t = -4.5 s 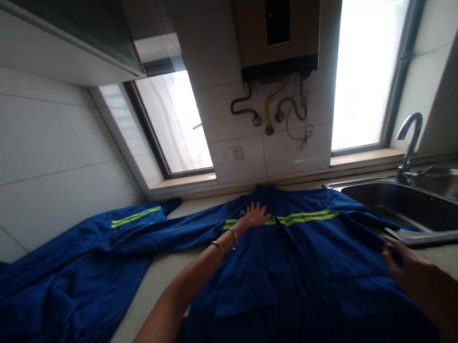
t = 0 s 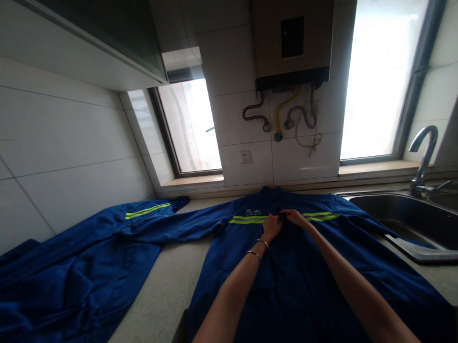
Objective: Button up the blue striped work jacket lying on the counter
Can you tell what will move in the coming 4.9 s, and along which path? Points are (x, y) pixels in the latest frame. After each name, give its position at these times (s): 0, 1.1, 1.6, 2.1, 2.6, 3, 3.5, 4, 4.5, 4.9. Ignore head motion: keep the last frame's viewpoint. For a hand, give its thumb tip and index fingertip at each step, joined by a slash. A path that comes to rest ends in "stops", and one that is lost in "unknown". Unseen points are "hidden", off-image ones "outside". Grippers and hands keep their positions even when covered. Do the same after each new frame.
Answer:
left hand: (280, 220)/(279, 220) (276, 215)/(280, 214) (276, 216)/(277, 212) (278, 217)/(277, 211) (277, 217)/(280, 214) (277, 216)/(281, 214) (280, 218)/(279, 212) (277, 218)/(277, 213) (278, 217)/(278, 211) (279, 217)/(280, 216)

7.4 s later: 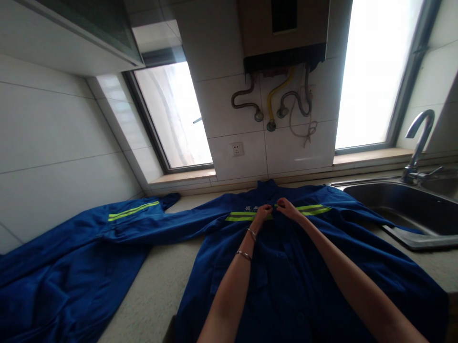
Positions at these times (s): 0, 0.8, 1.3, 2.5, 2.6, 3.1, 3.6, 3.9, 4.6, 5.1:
left hand: (274, 209)/(275, 209) (271, 213)/(269, 207) (268, 209)/(266, 206) (278, 237)/(279, 239) (279, 236)/(279, 239) (280, 232)/(283, 235) (277, 232)/(281, 229) (276, 233)/(275, 229) (278, 235)/(276, 227) (281, 235)/(279, 228)
right hand: (277, 208)/(278, 204) (280, 209)/(278, 213) (282, 213)/(278, 208) (286, 240)/(286, 239) (286, 239)/(286, 237) (288, 234)/(282, 231) (286, 233)/(280, 230) (284, 235)/(280, 230) (285, 235)/(280, 230) (287, 235)/(282, 233)

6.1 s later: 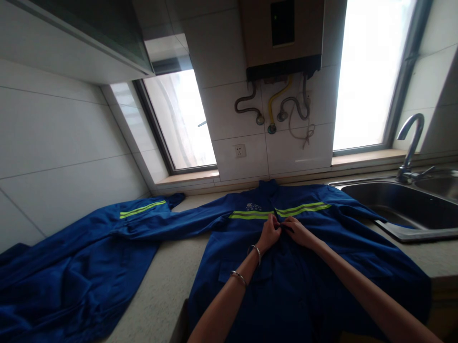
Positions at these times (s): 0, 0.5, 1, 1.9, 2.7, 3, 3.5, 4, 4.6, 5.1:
right hand: (287, 229)/(279, 227) (288, 228)/(285, 226) (287, 228)/(285, 227) (286, 229)/(282, 228) (285, 228)/(284, 226) (285, 228)/(283, 226) (286, 227)/(283, 225) (287, 228)/(283, 227) (285, 226)/(283, 226) (282, 217)/(276, 215)

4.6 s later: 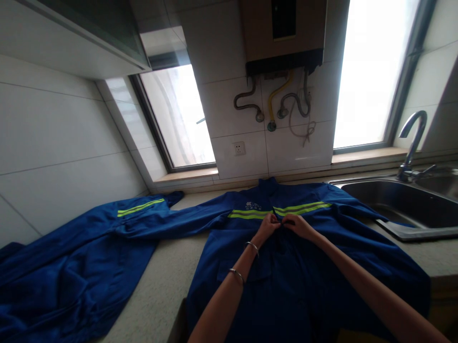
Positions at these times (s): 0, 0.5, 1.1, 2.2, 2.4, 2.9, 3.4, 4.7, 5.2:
left hand: (280, 226)/(278, 221) (271, 225)/(271, 218) (269, 220)/(269, 213) (284, 259)/(283, 257) (283, 258)/(282, 256) (290, 255)/(289, 255) (287, 254)/(290, 248) (291, 259)/(286, 245) (290, 257)/(283, 243)
right hand: (285, 225)/(282, 225) (281, 215)/(275, 213) (280, 208)/(275, 204) (297, 262)/(297, 265) (301, 254)/(299, 257) (299, 254)/(292, 250) (296, 254)/(291, 250) (297, 255)/(288, 255) (298, 257)/(288, 252)

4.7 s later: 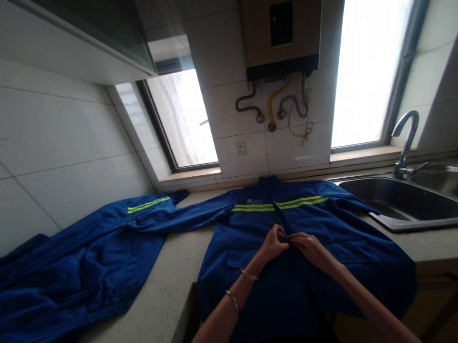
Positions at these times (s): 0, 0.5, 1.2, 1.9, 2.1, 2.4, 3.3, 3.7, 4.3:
left hand: (289, 247)/(284, 235) (288, 245)/(282, 233) (285, 244)/(281, 233) (284, 241)/(279, 227) (283, 240)/(278, 226) (288, 242)/(282, 229) (288, 239)/(281, 230) (287, 244)/(288, 241) (284, 246)/(284, 236)
right hand: (294, 243)/(286, 243) (295, 244)/(286, 241) (293, 242)/(288, 242) (292, 237)/(288, 238) (292, 237)/(288, 238) (293, 237)/(289, 236) (288, 236)/(285, 231) (292, 233)/(285, 228) (280, 218)/(276, 215)

